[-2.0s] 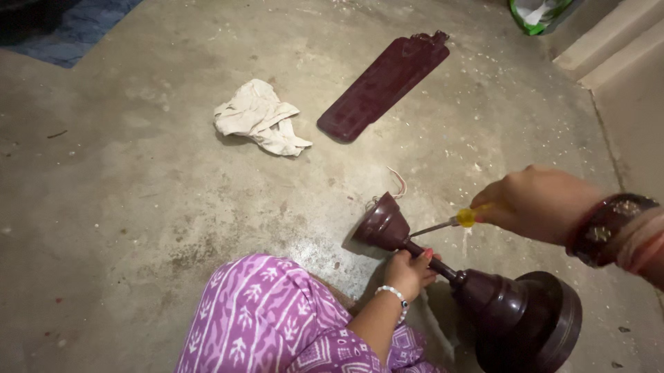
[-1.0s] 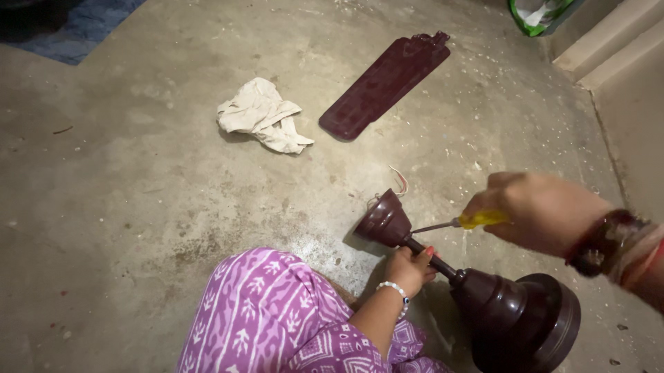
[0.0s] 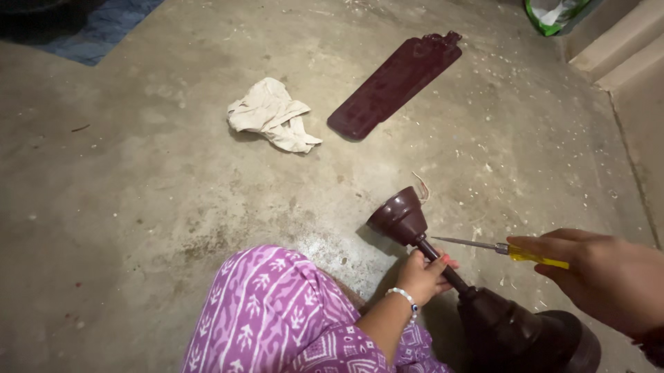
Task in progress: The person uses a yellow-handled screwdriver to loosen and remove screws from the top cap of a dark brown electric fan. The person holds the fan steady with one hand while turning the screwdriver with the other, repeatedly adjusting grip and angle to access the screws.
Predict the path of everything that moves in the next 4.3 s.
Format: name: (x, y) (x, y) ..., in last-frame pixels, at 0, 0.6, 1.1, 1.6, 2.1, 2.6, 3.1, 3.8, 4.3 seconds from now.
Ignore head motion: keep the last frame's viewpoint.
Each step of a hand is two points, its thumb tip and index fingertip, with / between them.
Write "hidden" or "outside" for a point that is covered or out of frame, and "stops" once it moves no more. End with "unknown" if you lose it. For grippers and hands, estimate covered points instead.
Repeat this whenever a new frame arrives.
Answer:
yellow-handled screwdriver: (508, 250) (497, 247) (495, 245) (495, 244) (495, 242) (490, 232) (528, 254) (481, 254) (481, 254)
dark brown ceiling fan body: (479, 307) (476, 307) (477, 307) (476, 306) (477, 306) (475, 310) (475, 309) (458, 287) (458, 288)
left hand: (445, 258)/(440, 253) (445, 259)/(427, 245) (446, 260)/(427, 246) (446, 260)/(427, 244) (447, 260)/(428, 246) (448, 261)/(424, 241) (448, 263)/(423, 238) (447, 260)/(431, 241) (448, 259)/(433, 248)
right hand: (535, 271)/(513, 242) (522, 265)/(500, 238) (519, 265)/(500, 240) (521, 261)/(502, 237) (518, 259)/(498, 236) (511, 245)/(493, 227) (547, 271)/(537, 247) (407, 202)/(419, 168) (411, 212)/(420, 181)

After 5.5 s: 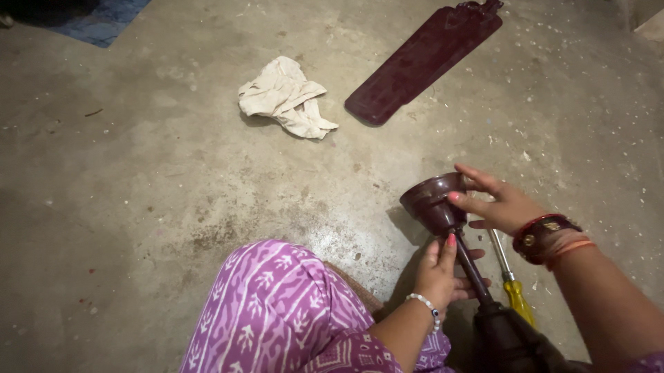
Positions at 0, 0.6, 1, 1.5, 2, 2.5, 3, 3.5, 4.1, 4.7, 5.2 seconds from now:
yellow-handled screwdriver: (510, 283) (510, 283) (510, 283) (510, 283) (510, 283) (510, 283) (510, 283) (518, 283) (589, 194) (617, 214) (583, 208)
left hand: (451, 237)/(457, 237) (458, 238)/(466, 241) (448, 234)/(455, 237) (429, 232)/(457, 234) (445, 234)/(462, 234) (401, 209)/(454, 237) (407, 210)/(462, 213) (409, 210)/(457, 213) (404, 213)/(453, 218) stops
right hand: (450, 197)/(455, 166) (483, 276)/(485, 277) (472, 290)/(465, 277) (470, 293)/(460, 279) (472, 295)/(460, 286) (473, 298)/(457, 283) (466, 297)/(470, 294) (509, 273)/(528, 272) (582, 210)/(593, 201) outside (611, 194)/(638, 203)

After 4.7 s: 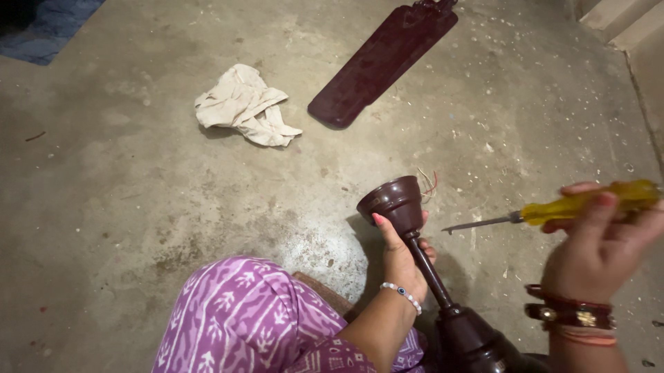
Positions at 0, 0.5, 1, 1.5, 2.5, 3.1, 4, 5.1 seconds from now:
yellow-handled screwdriver: (550, 210) (516, 208) (511, 205) (510, 204) (510, 204) (499, 205) (497, 204) (493, 196)
right hand: (608, 192)/(610, 191) (555, 185)/(581, 192) (546, 184)/(572, 185) (547, 183)/(574, 185) (546, 181)/(572, 185) (506, 179)/(538, 186) (498, 196)/(502, 184) (504, 198)/(502, 177)

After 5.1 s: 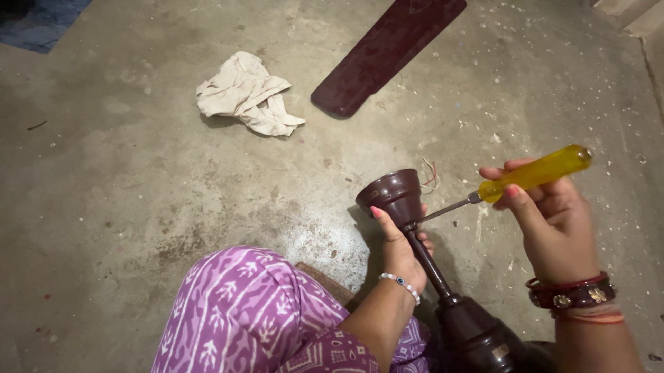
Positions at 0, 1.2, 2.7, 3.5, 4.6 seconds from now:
yellow-handled screwdriver: (500, 186) (517, 195) (506, 190) (501, 188) (510, 200)
right hand: (512, 189)/(510, 167) (522, 190)/(535, 175) (506, 190)/(511, 172) (479, 190)/(491, 180) (505, 197)/(519, 180)

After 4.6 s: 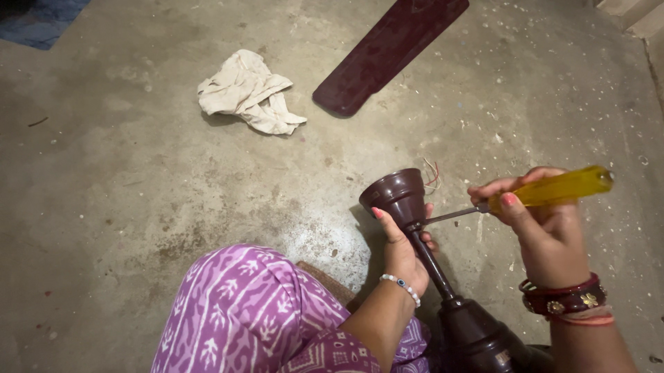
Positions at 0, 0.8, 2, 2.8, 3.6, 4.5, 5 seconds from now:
right hand: (508, 197)/(522, 180) (503, 200)/(517, 180) (475, 191)/(487, 189) (486, 176)/(498, 202) (532, 210)/(541, 190) (513, 207)/(526, 188) (497, 204)/(499, 185)

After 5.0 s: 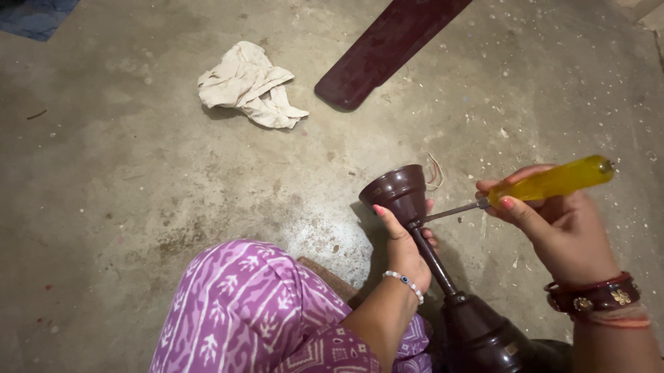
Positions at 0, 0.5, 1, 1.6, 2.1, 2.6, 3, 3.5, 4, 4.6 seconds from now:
right hand: (505, 198)/(508, 179) (482, 193)/(491, 187) (503, 177)/(515, 181) (508, 191)/(516, 183) (506, 192)/(513, 186) (506, 195)/(512, 187) (509, 194)/(515, 186) (501, 196)/(510, 182) (480, 188)/(500, 202) (522, 190)/(532, 175)

